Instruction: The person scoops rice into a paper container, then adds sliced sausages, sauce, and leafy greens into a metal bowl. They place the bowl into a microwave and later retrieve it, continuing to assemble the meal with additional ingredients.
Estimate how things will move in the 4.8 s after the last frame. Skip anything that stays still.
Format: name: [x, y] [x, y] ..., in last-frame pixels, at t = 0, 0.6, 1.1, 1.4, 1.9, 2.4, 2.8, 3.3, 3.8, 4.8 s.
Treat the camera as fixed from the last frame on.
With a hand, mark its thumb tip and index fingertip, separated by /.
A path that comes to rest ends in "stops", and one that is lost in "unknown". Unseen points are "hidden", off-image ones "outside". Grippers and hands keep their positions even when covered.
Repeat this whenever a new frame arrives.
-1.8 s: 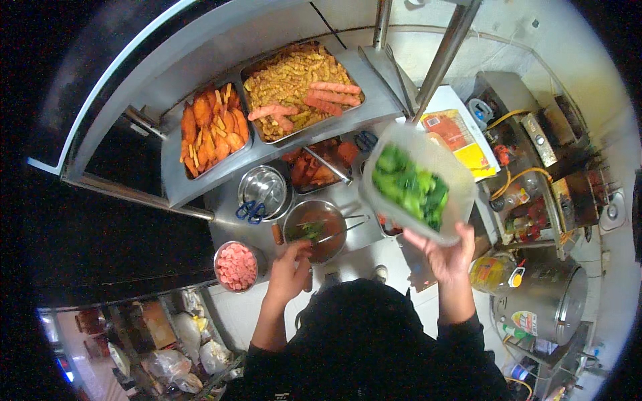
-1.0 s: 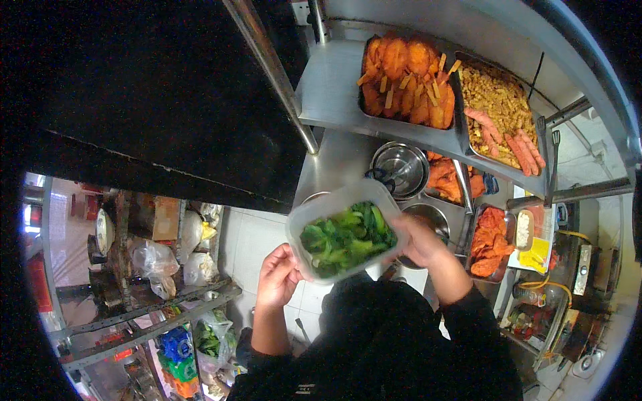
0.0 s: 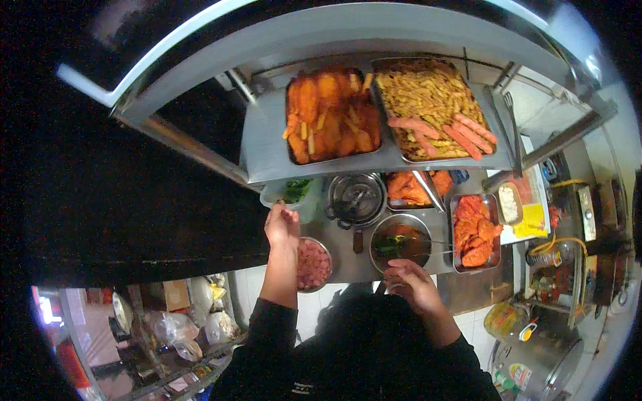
clear plastic tub of leafy greens: [293, 194] [306, 195] stops
brown paper container of rice: [510, 203] [510, 203] [510, 203] [510, 203] [510, 203] [498, 203] [529, 231] [491, 189] hidden hidden
left hand: [280, 201]/[280, 207] [308, 246]/[312, 242] [484, 300]/[481, 273] [470, 294]/[460, 283] [443, 293]/[450, 285] [431, 302]/[429, 298] unknown
right hand: [401, 269]/[392, 264] [442, 277]/[436, 271] [469, 287]/[448, 291] [478, 291]/[460, 302] [511, 233]/[508, 233] [508, 215]/[501, 215] [546, 251]/[538, 242] [559, 204]/[526, 179] unknown

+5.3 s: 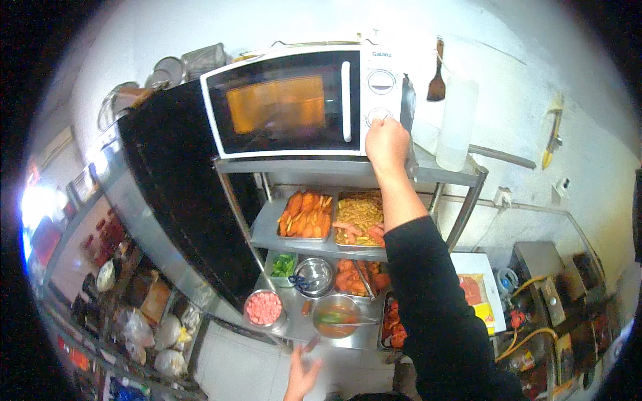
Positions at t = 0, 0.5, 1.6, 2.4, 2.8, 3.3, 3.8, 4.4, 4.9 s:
left hand: [319, 361]/[299, 342] outside unknown
right hand: [375, 118]/[380, 129] outside unknown

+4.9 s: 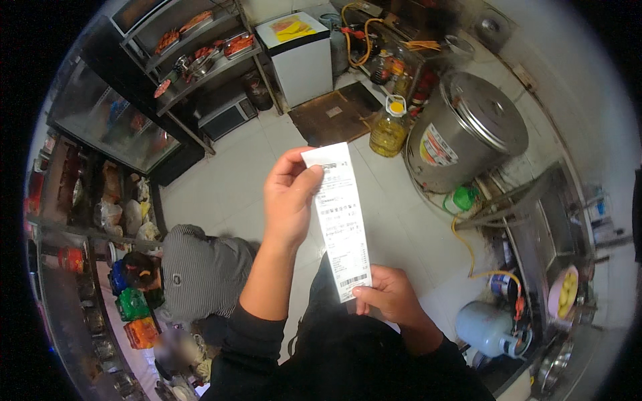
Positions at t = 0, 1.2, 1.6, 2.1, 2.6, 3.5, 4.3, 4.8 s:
printed order receipt: [340, 222] [257, 11] [263, 1] outside outside outside outside hidden
left hand: [317, 166]/[316, 149] outside outside [257, 20]/[256, 21] [258, 42]/[257, 44] [259, 35]/[256, 39] [256, 37]/[255, 39] [234, 51]/[234, 49]
right hand: [355, 289]/[346, 281] [269, 23]/[265, 26] [263, 8]/[263, 4] outside outside outside outside [249, 38]/[250, 39]

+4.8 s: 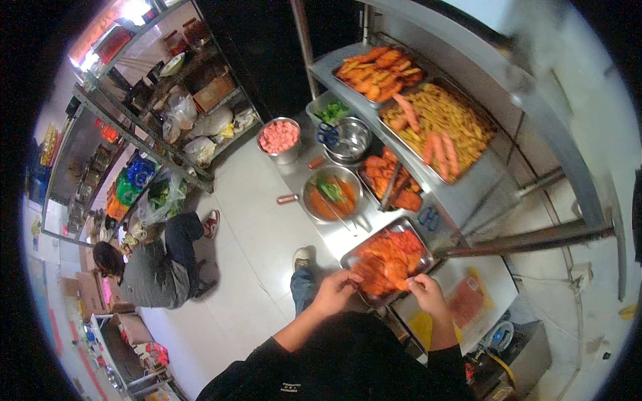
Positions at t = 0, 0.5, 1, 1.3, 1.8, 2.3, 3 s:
portion of leafy greens in sauce: [330, 189] [330, 189] [331, 189] [322, 198] [321, 200] [341, 192] [329, 189]
left hand: [350, 287]/[359, 280] [270, 148]/[272, 142] [296, 209]/[296, 202] [298, 211]/[299, 210] [296, 208]/[296, 211] [296, 209]/[296, 212] [296, 215]/[295, 220]
right hand: [410, 283]/[411, 282] [342, 231]/[359, 217] [344, 231]/[353, 225] [349, 230]/[357, 224] [350, 229]/[357, 222] [350, 233]/[356, 227] [344, 235]/[353, 227]

